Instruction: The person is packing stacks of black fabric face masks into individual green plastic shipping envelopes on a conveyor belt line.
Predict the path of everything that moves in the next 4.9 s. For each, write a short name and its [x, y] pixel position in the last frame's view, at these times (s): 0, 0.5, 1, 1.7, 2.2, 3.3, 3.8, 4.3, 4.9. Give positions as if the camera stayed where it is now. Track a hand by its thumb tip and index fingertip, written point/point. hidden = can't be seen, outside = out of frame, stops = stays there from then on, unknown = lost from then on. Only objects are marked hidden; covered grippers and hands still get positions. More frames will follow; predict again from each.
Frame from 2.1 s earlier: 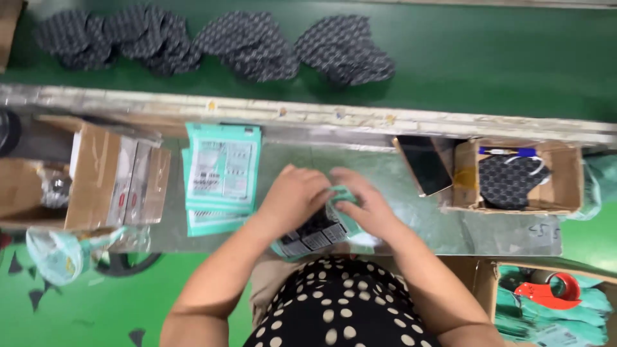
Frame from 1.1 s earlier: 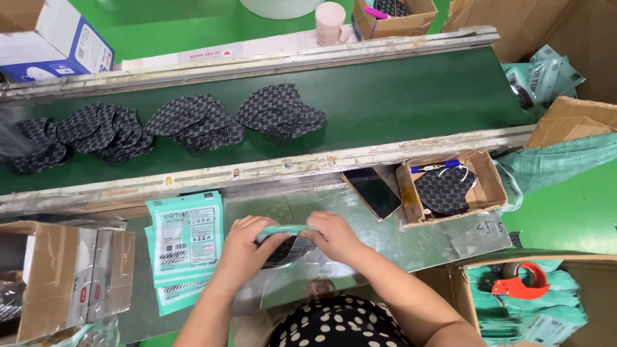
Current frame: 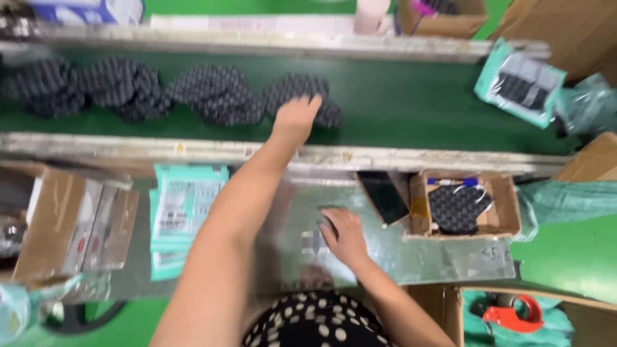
stack of black face masks: [303, 99] [290, 241] [283, 265] [283, 275] [285, 269] [308, 239] [310, 231] [298, 222] [308, 223]
green plastic envelope: [185, 204] [185, 204] [185, 204] [185, 204] [185, 204] [201, 212] [199, 200] [194, 199] [236, 215]
left hand: [308, 116]/[314, 102] [283, 255]/[275, 207] [278, 251]/[278, 219] [277, 253]/[282, 235] [273, 249]/[280, 227] [202, 185]/[194, 177] [206, 184]/[195, 178] [215, 206]/[215, 199] [270, 250]/[280, 243]
right hand: [322, 227]/[327, 212] [299, 251]/[304, 213] [293, 270]/[291, 242] [289, 267]/[282, 236] [293, 258]/[288, 230] [309, 237]/[310, 221] [310, 238]/[305, 224] [309, 231]/[310, 222] [302, 239]/[302, 229]

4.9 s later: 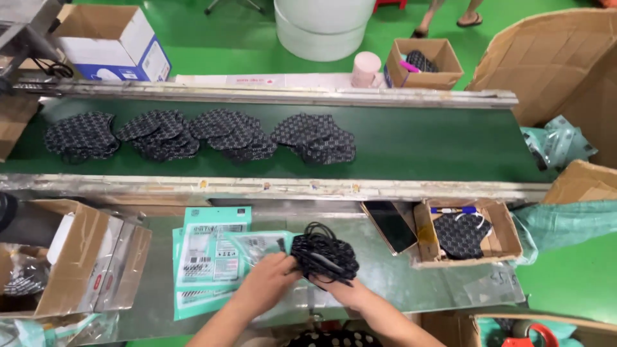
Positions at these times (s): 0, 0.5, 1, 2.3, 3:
stack of black face masks: [325, 256] [314, 288] [305, 283] hidden hidden
green plastic envelope: [258, 251] [267, 285] [276, 288] hidden [324, 304]
left hand: [289, 287]/[298, 279] [296, 264]/[296, 265] [283, 260]/[283, 262] outside/[372, 315] [345, 272]/[348, 242]
right hand: [317, 277]/[315, 267] [304, 307]/[297, 294] [307, 294]/[301, 289] unknown

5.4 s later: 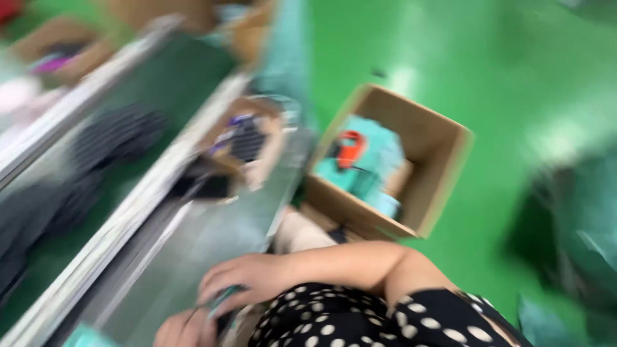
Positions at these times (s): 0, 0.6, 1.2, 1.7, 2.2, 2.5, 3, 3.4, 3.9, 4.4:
green plastic envelope: [224, 307] [189, 340] [217, 84] [188, 73] hidden hidden hidden hidden hidden hidden
stack of black face masks: [118, 137] [118, 137] [126, 125] [227, 194] [224, 279] [205, 280] [223, 256] [183, 245] [191, 274] [176, 308]
green plastic envelope: outside outside outside outside outside outside outside [112, 311] [164, 320] [177, 295]
green plastic envelope: hidden hidden hidden hidden hidden hidden hidden [104, 284] [131, 327] [131, 327]
right hand: [224, 311]/[206, 303] [216, 308]/[212, 304] [248, 143]/[240, 146] [225, 190]/[219, 158] [232, 272]/[212, 261] [224, 289]/[191, 257] [231, 256]/[215, 256] [210, 268]/[203, 264] [209, 289]/[191, 286] [207, 289]/[197, 289]

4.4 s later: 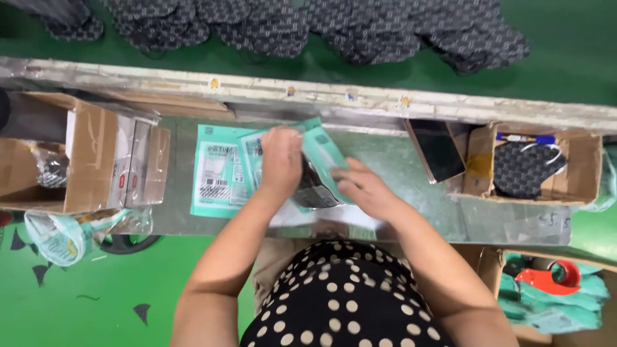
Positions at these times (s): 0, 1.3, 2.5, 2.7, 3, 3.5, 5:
green plastic envelope: [318, 172] [612, 60] hidden hidden hidden hidden hidden
stack of black face masks: [474, 35] [474, 35] [390, 190] [398, 171] [398, 190] [395, 179] [360, 205]
green plastic envelope: [265, 154] [265, 154] [265, 154] [265, 154] [244, 174] [266, 154] [364, 202]
left hand: [312, 149]/[314, 147] [432, 57]/[428, 14] [344, 180]/[365, 157] [319, 167]/[323, 153] [283, 173]/[287, 165] [289, 165]/[284, 158] [362, 187]/[361, 179]
right hand: [334, 195]/[328, 184] [520, 142]/[514, 131] [387, 190]/[392, 170] [392, 192]/[394, 181] [402, 205]/[395, 197] [387, 201]/[379, 182] [365, 185]/[362, 176]

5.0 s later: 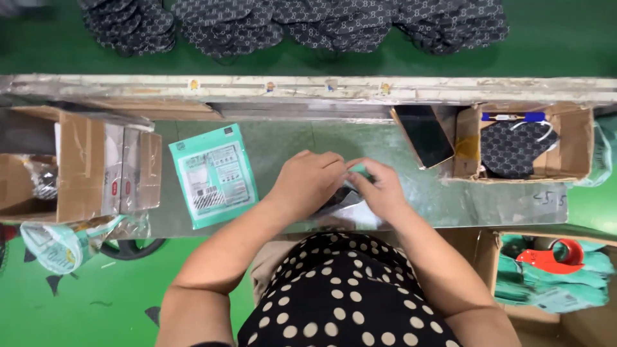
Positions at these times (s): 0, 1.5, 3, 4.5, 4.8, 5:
stack of black face masks: [451, 25] [375, 169] [373, 174] hidden hidden hidden
green plastic envelope: [214, 175] [214, 175] [283, 179] [528, 68] outside outside
stack of black face masks: [335, 25] [335, 25] [335, 25] [335, 25] [363, 46] [444, 180]
left hand: [343, 181]/[341, 173] [358, 193]/[361, 133] [328, 192]/[331, 177] [347, 68]/[335, 21] [355, 67]/[375, 52] [385, 196]/[420, 161]
right hand: [348, 179]/[346, 170] [364, 198]/[394, 151] [346, 196]/[345, 190] [461, 153]/[448, 141] [418, 176]/[442, 156] [408, 188]/[425, 160]

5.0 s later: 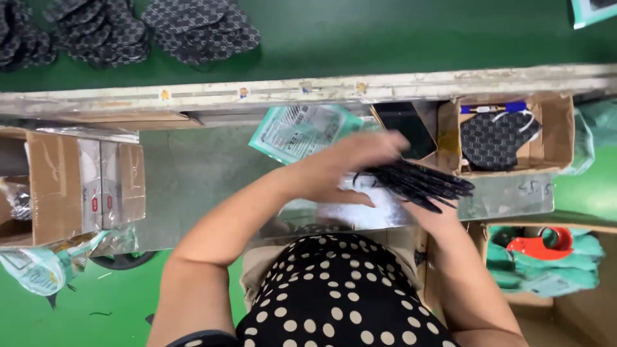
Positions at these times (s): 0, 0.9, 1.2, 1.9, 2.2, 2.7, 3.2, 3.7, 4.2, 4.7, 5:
stack of black face masks: [419, 182] [393, 187] [381, 187] [369, 186] [356, 191] [318, 214] [328, 221] hidden hidden hidden hidden
green plastic envelope: [301, 133] [271, 179] [290, 191] [299, 178] [312, 200] [313, 195] [325, 216] [506, 115] hidden hidden hidden
bundle of green plastic envelopes: hidden hidden hidden hidden hidden hidden hidden hidden [482, 285] [466, 272] [487, 273]
left hand: [368, 200]/[398, 163] [287, 170]/[294, 152] [294, 169]/[288, 159] [323, 200]/[329, 196] [326, 178]/[323, 168] [321, 175]/[321, 171] [326, 193]/[326, 188] [312, 170]/[306, 146] [354, 189]/[355, 166] [348, 181]/[348, 159] [352, 178]/[353, 157]
right hand: [394, 189]/[407, 160] [381, 200]/[381, 187] [379, 199]/[375, 185] [352, 191]/[356, 183] [346, 210]/[344, 196] [333, 213]/[329, 202] [341, 192]/[337, 185] [535, 138]/[523, 126] [496, 295]/[497, 295] [485, 285]/[498, 280] [510, 296]/[512, 289]

